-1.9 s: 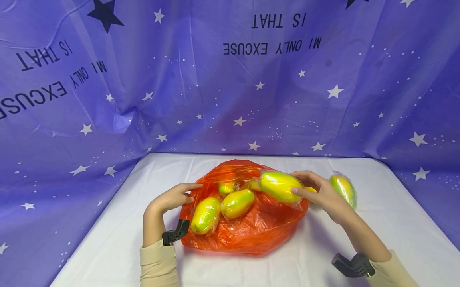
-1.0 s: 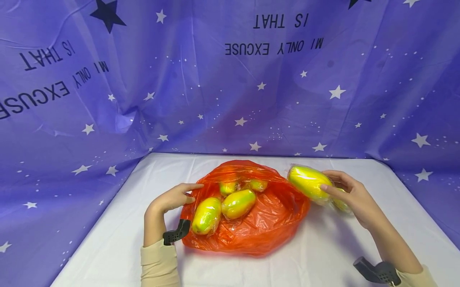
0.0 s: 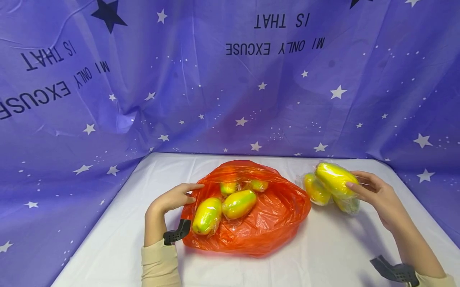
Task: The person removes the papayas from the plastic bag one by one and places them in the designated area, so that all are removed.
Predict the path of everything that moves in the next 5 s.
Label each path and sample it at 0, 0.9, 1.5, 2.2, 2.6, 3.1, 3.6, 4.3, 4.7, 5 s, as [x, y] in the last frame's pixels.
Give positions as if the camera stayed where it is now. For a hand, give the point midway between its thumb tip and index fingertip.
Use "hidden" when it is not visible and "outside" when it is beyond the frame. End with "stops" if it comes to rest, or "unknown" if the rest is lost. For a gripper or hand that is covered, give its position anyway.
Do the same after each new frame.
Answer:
plastic-wrapped yellow papaya: [337, 179] [363, 180] [370, 183] [370, 191] [371, 192] stops
right hand: [350, 180] [375, 182] [386, 182] [382, 193] [386, 193] [385, 193] [386, 194] [390, 189] [371, 184] [352, 182]

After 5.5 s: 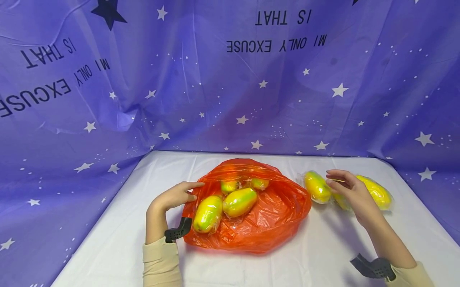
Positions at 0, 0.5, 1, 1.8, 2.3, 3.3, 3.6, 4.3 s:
right hand: [327, 178] [300, 184] [279, 191] [258, 191] [250, 195] [243, 198] [241, 199] [238, 200]

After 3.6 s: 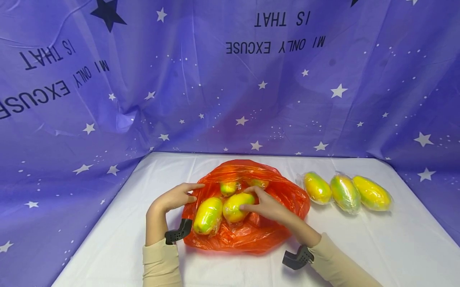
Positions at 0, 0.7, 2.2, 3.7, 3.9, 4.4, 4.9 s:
plastic-wrapped yellow papaya: [239, 207] [239, 208] [258, 204] [301, 199] [306, 199] [323, 199] [337, 200]
right hand: [241, 200] [238, 201] [260, 198] [306, 193] [313, 193] [331, 193] [343, 195]

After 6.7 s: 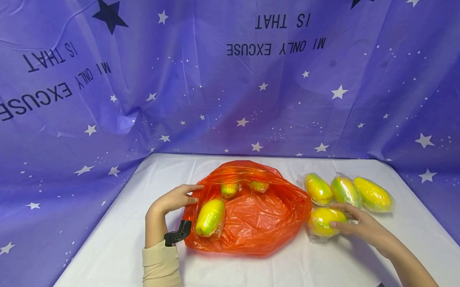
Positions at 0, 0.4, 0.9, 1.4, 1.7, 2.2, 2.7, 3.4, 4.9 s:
right hand: [331, 214] [331, 214] [334, 213] [336, 208] [332, 200] [306, 195] [278, 198] [252, 205] [217, 202]

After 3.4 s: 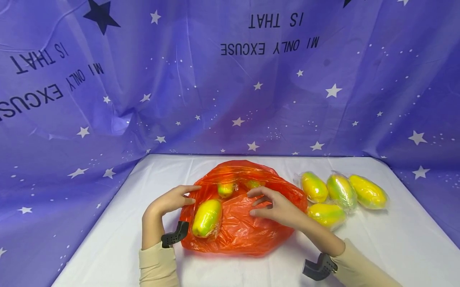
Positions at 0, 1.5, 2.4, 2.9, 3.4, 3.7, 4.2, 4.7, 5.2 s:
plastic-wrapped yellow papaya: [206, 218] [206, 218] [208, 222] [211, 223] [217, 222] [222, 219] [229, 220] [237, 215] [250, 214]
right hand: [248, 205] [213, 202] [209, 211] [211, 211] [218, 209] [223, 207] [231, 207] [241, 202] [254, 200]

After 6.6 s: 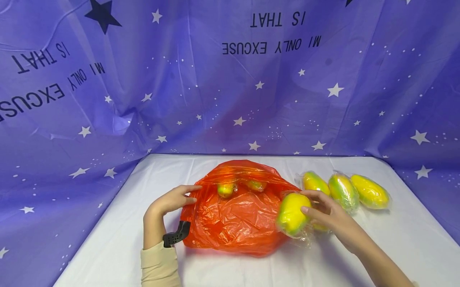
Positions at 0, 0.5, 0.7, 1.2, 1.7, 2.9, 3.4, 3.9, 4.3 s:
plastic-wrapped yellow papaya: [293, 214] [312, 213] [317, 214] [337, 213] [354, 217] [362, 227] [363, 229] stops
right hand: [301, 203] [322, 203] [328, 202] [349, 204] [366, 207] [374, 217] stops

